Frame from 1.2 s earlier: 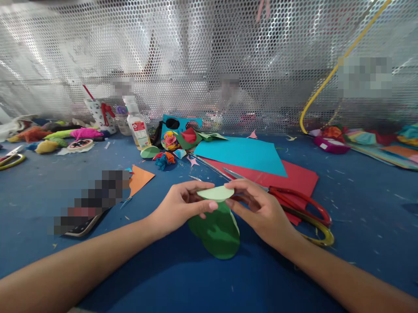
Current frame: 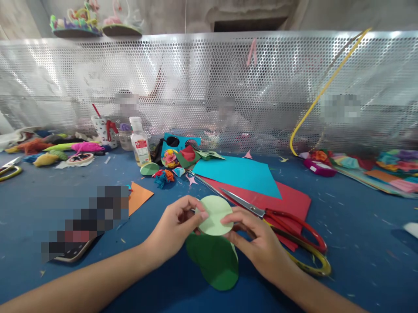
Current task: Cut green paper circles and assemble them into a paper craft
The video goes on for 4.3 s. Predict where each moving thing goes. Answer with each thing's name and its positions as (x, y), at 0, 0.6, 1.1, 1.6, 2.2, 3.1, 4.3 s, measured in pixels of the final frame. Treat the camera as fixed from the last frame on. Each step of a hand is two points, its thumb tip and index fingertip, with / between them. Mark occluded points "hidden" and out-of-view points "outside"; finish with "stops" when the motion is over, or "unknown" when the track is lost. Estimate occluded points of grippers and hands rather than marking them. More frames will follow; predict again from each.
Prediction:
light green paper circle: (215, 215) (217, 215) (221, 217) (220, 219) (220, 231) (221, 223) (217, 244)
left hand: (208, 213)/(204, 215) (216, 228)/(213, 220) (216, 232)/(215, 221) (218, 232)/(214, 220) (220, 239)/(210, 209) (222, 234)/(226, 240) (223, 241)/(224, 229)
right hand: (224, 231)/(222, 225) (225, 228)/(230, 228) (226, 226)/(229, 209) (224, 227)/(228, 213) (225, 231)/(227, 219) (225, 232)/(221, 210) (239, 261)/(229, 273)

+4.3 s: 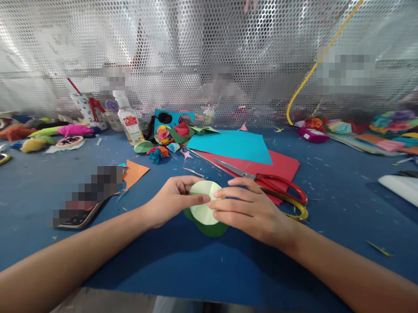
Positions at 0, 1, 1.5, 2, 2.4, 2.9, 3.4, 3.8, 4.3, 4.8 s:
light green paper circle: (205, 201) (213, 196) (212, 196) (210, 199) (209, 192) (210, 191) (205, 202) (200, 187) stops
left hand: (211, 198)/(212, 189) (213, 204)/(218, 194) (212, 207)/(214, 204) (211, 210)/(206, 209) (210, 202)/(213, 193) (204, 189)/(213, 188) (202, 208)/(209, 196) (194, 186)/(187, 179) (206, 196)/(206, 180) (206, 196)/(204, 181)
right hand: (224, 211)/(216, 221) (211, 195)/(212, 192) (211, 196)/(210, 196) (207, 203)/(208, 200) (212, 196)/(211, 184) (220, 186)/(216, 179) (208, 197)/(206, 191) (208, 190)/(208, 187) (213, 190)/(213, 189) (212, 190)/(209, 188)

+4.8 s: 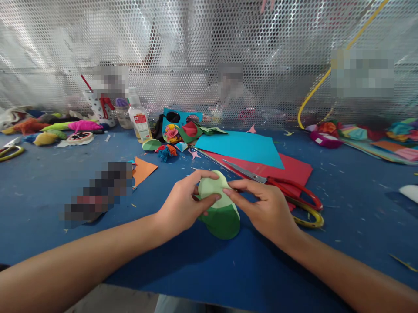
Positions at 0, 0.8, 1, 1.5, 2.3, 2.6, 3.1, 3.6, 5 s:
light green paper circle: (214, 189) (216, 194) (215, 188) (217, 196) (219, 203) (220, 204) (221, 200) (216, 195) (219, 202)
left hand: (220, 196)/(217, 180) (215, 188)/(220, 176) (212, 182)/(215, 173) (216, 185)/(210, 185) (220, 196)/(223, 190) (222, 199)/(224, 199) (218, 188)/(223, 190) (218, 182)/(218, 182) (225, 194)/(226, 195)
right hand: (226, 190)/(223, 188) (229, 194)/(228, 195) (231, 190)/(228, 190) (228, 195)/(224, 194) (225, 195)/(224, 186) (229, 196)/(220, 189) (239, 177)/(227, 179) (221, 197)/(215, 189) (225, 197)/(223, 204)

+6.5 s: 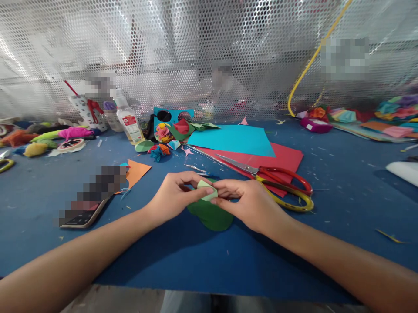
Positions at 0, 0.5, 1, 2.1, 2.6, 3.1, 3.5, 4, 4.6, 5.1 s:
light green paper circle: (207, 190) (204, 186) (206, 189) (209, 187) (208, 191) (208, 193) (210, 197) (195, 176) hidden hidden
dark green paper circle: (210, 210) (210, 210) (210, 210) (210, 210) (210, 210) (210, 210) (210, 210) (210, 210) (215, 191) (208, 184)
left hand: (213, 190)/(213, 188) (203, 176)/(208, 183) (205, 177)/(208, 184) (208, 185)/(209, 175) (209, 191)/(211, 188) (210, 192)/(207, 185) (211, 191)/(211, 188) (194, 173)/(193, 173) (209, 189)/(209, 177) (201, 171)/(197, 166)
right hand: (213, 201)/(202, 188) (213, 195)/(203, 189) (212, 188)/(211, 191) (216, 183)/(210, 173) (214, 187)/(207, 183) (216, 184)/(215, 184) (216, 186)/(213, 187) (219, 187)/(217, 182) (216, 192)/(217, 184) (219, 187)/(213, 161)

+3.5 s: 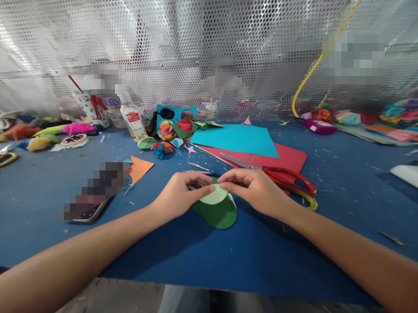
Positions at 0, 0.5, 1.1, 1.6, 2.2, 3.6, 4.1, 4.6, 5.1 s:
light green paper circle: (214, 194) (199, 173) hidden hidden hidden hidden (185, 181) stops
dark green paper circle: (215, 210) (215, 210) (220, 187) (215, 180) (219, 171) (220, 193) (217, 187) (224, 191) (225, 188)
left hand: (216, 188)/(215, 186) (199, 170)/(197, 170) (214, 186)/(214, 174) (206, 168)/(202, 163) (208, 171)/(201, 164) (210, 193)/(217, 194) (203, 176)/(205, 173) (215, 194)/(218, 196) (211, 192)/(215, 195)
right hand: (221, 183)/(218, 184) (223, 185)/(221, 180) (220, 190)/(221, 182) (224, 184)/(219, 158) (226, 175)/(225, 160) (222, 191)/(220, 195) (228, 186)/(227, 193) (227, 189)/(221, 192) (233, 181)/(233, 186)

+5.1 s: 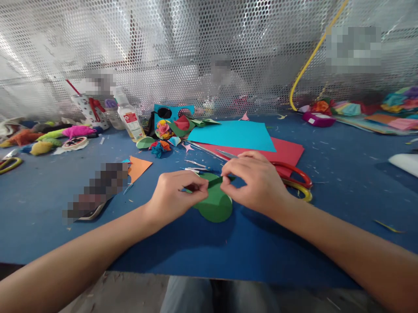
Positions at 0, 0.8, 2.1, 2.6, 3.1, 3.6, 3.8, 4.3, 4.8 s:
dark green paper circle: (215, 182) (212, 175) (207, 181) (210, 188) (208, 193) (209, 196) (209, 197) (207, 197) (211, 195)
left hand: (204, 187)/(208, 190) (206, 178)/(209, 168) (203, 173)/(205, 163) (206, 180)/(208, 163) (206, 188)/(212, 185) (212, 205)/(209, 204) (217, 218)/(209, 206) (212, 214)/(216, 192) (210, 202)/(213, 193)
right hand: (225, 176)/(225, 181) (225, 172)/(216, 169) (216, 180)/(209, 166) (216, 177)/(222, 171) (221, 222)/(216, 199) (221, 208)/(219, 213) (222, 204)/(226, 207) (214, 201)/(225, 200) (217, 197)/(225, 200)

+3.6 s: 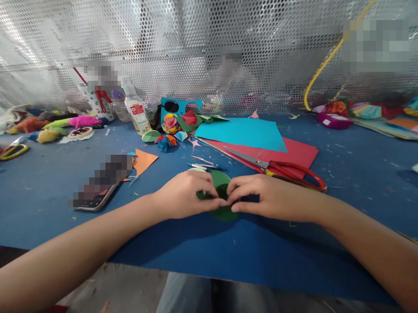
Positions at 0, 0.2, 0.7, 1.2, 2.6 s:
left hand: (224, 203)/(219, 201) (229, 217)/(218, 204) (223, 212)/(226, 190) (220, 200)/(223, 191) (221, 205)/(216, 210)
right hand: (233, 207)/(230, 212) (234, 203)/(237, 206) (225, 198)/(235, 199) (228, 195)/(236, 198) (236, 202)/(243, 209)

